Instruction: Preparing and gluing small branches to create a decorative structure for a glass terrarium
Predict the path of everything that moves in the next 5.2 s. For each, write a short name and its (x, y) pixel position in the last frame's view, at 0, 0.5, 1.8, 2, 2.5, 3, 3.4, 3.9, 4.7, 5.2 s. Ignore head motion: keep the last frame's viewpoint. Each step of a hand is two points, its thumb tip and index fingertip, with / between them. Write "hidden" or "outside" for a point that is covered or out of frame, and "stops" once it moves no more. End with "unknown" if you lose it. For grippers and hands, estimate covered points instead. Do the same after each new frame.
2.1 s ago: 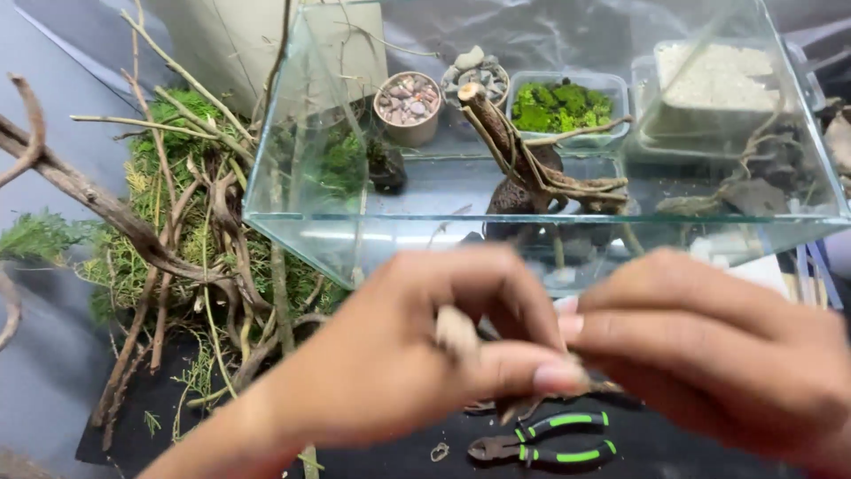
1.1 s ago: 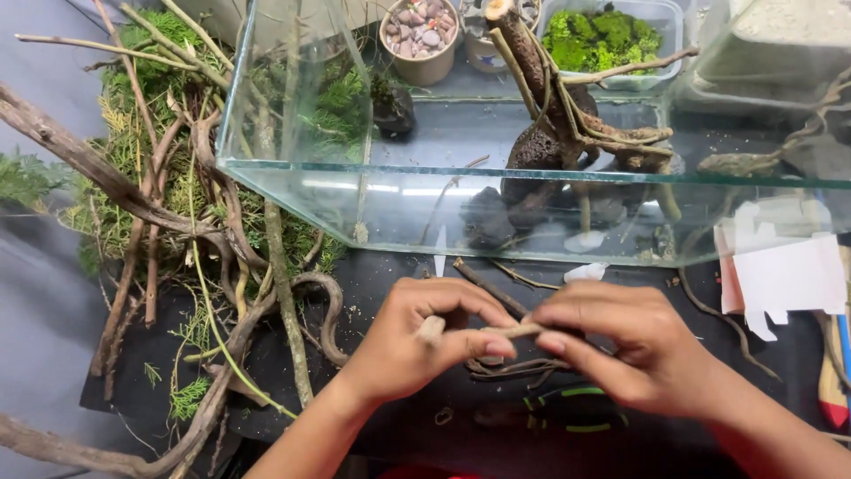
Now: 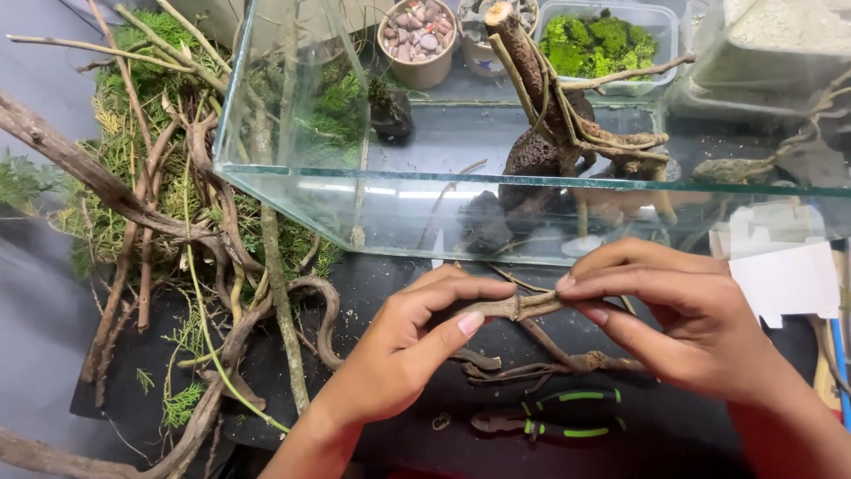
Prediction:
curved pale branch: (472, 313) (472, 313) (473, 310) (479, 309) (476, 316) (478, 318) (480, 314) (489, 313) (476, 324) (480, 344)
short straight wood piece: (556, 299) (557, 295) (557, 294) (560, 291) (562, 300) (563, 300) (565, 303) (578, 303) (579, 303) (569, 315)
left hand: (479, 315)/(510, 291) (479, 322)/(497, 289) (482, 311)/(505, 290) (485, 311)/(506, 300) (486, 322)/(500, 299) (486, 327)/(505, 307) (491, 317)/(512, 303) (501, 319)/(505, 282) (494, 307)/(509, 307) (499, 327)/(503, 327)
right hand: (588, 305)/(564, 294) (583, 301)/(563, 282) (581, 299)/(563, 271) (585, 298)/(568, 269) (586, 312)/(566, 281) (586, 313)/(568, 279) (584, 317)/(572, 284) (590, 317)/(594, 266) (592, 318)/(587, 292) (583, 327)/(571, 300)

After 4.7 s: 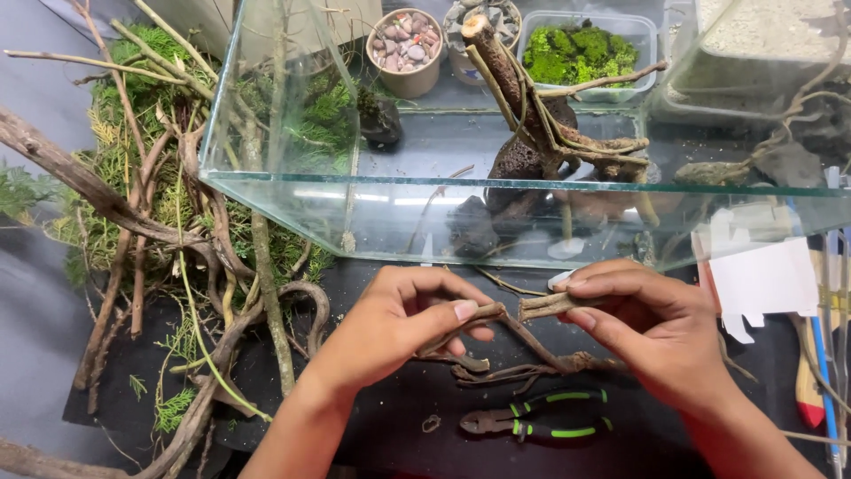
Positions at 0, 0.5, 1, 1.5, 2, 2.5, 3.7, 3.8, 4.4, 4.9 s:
curved pale branch: (460, 325) (465, 345) (466, 351) (464, 353) (461, 345) (474, 324) (477, 313) (482, 312) (488, 314) (486, 322)
short straight wood piece: (561, 303) (552, 315) (547, 325) (546, 328) (546, 328) (554, 312) (563, 301) (566, 302) (576, 308) (573, 309)
left hand: (477, 308)/(493, 307) (483, 328)/(487, 328) (485, 333)/(492, 329) (482, 334)/(492, 333) (477, 325)/(493, 326) (481, 335)/(501, 307) (498, 324)/(515, 298) (503, 320)/(521, 296) (518, 329)/(528, 300) (520, 335)/(524, 306)
right hand: (574, 317)/(568, 293) (565, 327)/(552, 300) (558, 333)/(546, 306) (561, 334)/(547, 311) (560, 333)/(546, 312) (567, 318)/(557, 294) (576, 309)/(570, 282) (582, 309)/(578, 283) (588, 323)/(595, 274) (586, 325)/(604, 250)

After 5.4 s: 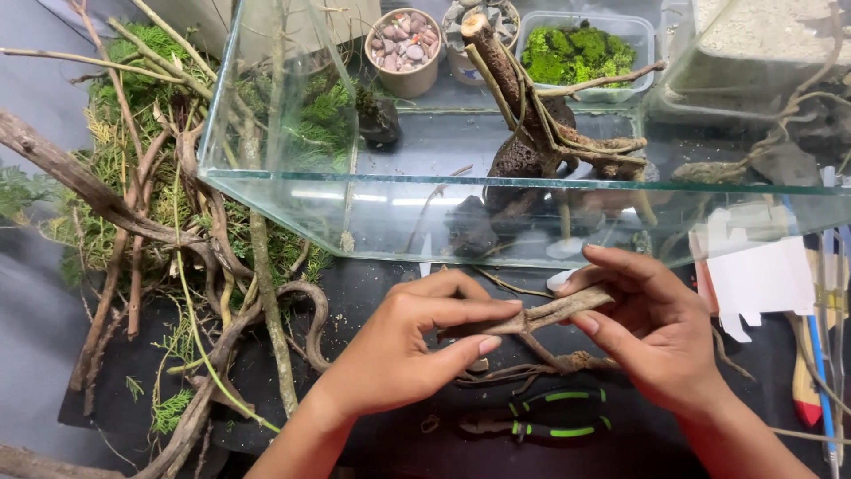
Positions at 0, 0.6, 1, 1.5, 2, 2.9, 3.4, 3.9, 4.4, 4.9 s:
curved pale branch: (481, 327) (477, 316) (467, 294) (419, 309) (423, 311) (440, 310) (485, 315) (482, 307) (474, 317) (474, 333)
short straight wood piece: (568, 306) (559, 299) (559, 296) (546, 298) (535, 304) (548, 295) (560, 305) (562, 297) (560, 297) (559, 304)
left hand: (493, 338)/(519, 303) (496, 326)/(518, 292) (479, 300)/(498, 247) (410, 311)/(427, 293) (422, 316)/(431, 302) (454, 324)/(479, 264) (491, 321)/(528, 282) (500, 319)/(516, 286) (490, 301)/(505, 284) (493, 312)/(513, 308)
right hand: (580, 317)/(586, 253) (575, 306)/(570, 283) (580, 302)/(576, 280) (564, 309)/(561, 285) (550, 311)/(543, 292) (566, 306)/(560, 286) (578, 311)/(573, 290) (580, 307)/(575, 283) (576, 307)/(571, 283) (577, 311)/(569, 288)

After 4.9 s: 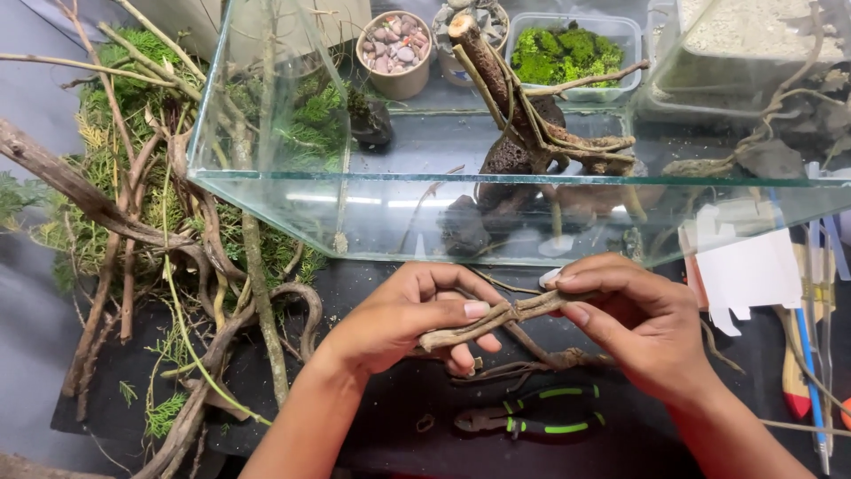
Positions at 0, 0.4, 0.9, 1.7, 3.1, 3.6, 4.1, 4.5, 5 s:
curved pale branch: (467, 331) (471, 330) (473, 342) (470, 345) (475, 304) stops
left hand: (485, 310)/(505, 306) (488, 308)/(505, 303) (492, 323)/(509, 320) (490, 328)/(506, 327) (489, 314)/(496, 289) (492, 318)/(498, 297) stops
right hand: (568, 308)/(560, 285) (578, 306)/(574, 286) (576, 314)/(561, 295) (577, 314)/(558, 294) (570, 300)/(558, 282) (569, 307)/(559, 286) (572, 307)/(566, 285) (569, 307)/(562, 286) (568, 314)/(575, 263)

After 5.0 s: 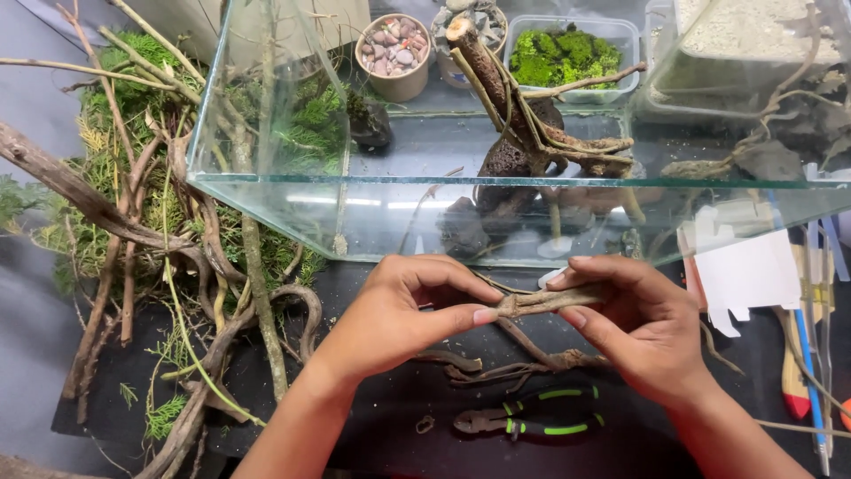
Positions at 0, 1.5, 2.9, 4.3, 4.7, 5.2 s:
curved pale branch: (479, 306) (468, 291) (472, 310) (460, 324) stops
short straight wood piece: (558, 301) (553, 307) (551, 312) (537, 307) stops
left hand: (492, 315)/(500, 301) (500, 315)/(475, 293) (498, 332)/(492, 314) (504, 311)/(484, 311) (501, 316)/(490, 314) (503, 319)/(492, 317)
right hand: (568, 315)/(575, 264) (561, 323)/(577, 253) (559, 327)/(573, 266) (555, 317)/(564, 301) (553, 319)/(564, 304) (555, 325)/(567, 311)

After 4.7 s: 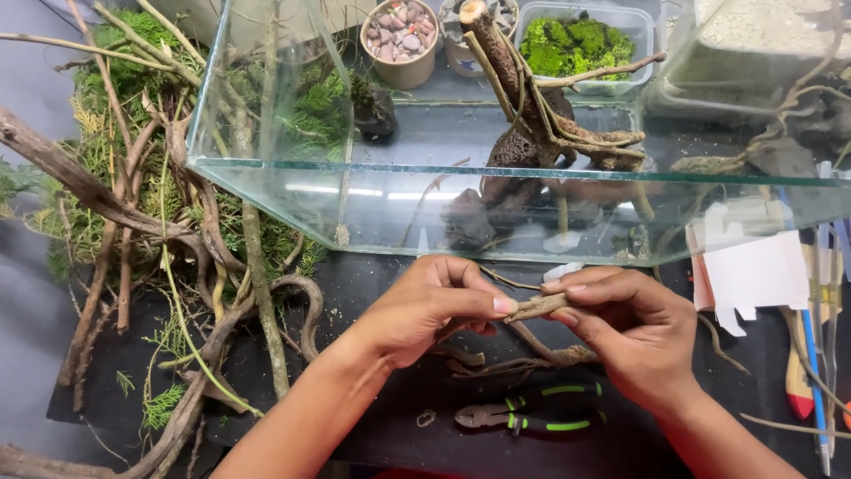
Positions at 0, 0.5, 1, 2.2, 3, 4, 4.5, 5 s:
curved pale branch: (465, 321) (466, 323) (471, 321) (466, 323) (443, 293) stops
short straight wood piece: (545, 305) (549, 308) (547, 298) (546, 302) (557, 316) (567, 315) stops
left hand: (508, 311)/(496, 309) (510, 314)/(498, 313) (514, 298)/(492, 310) (514, 303)/(491, 304) (471, 303)/(474, 287) stops
right hand: (561, 315)/(572, 300) (562, 322)/(576, 308) (561, 304)/(570, 285) (562, 311)/(574, 293) (568, 337)/(577, 339) outside (845, 211)/(835, 177) (842, 214)/outside

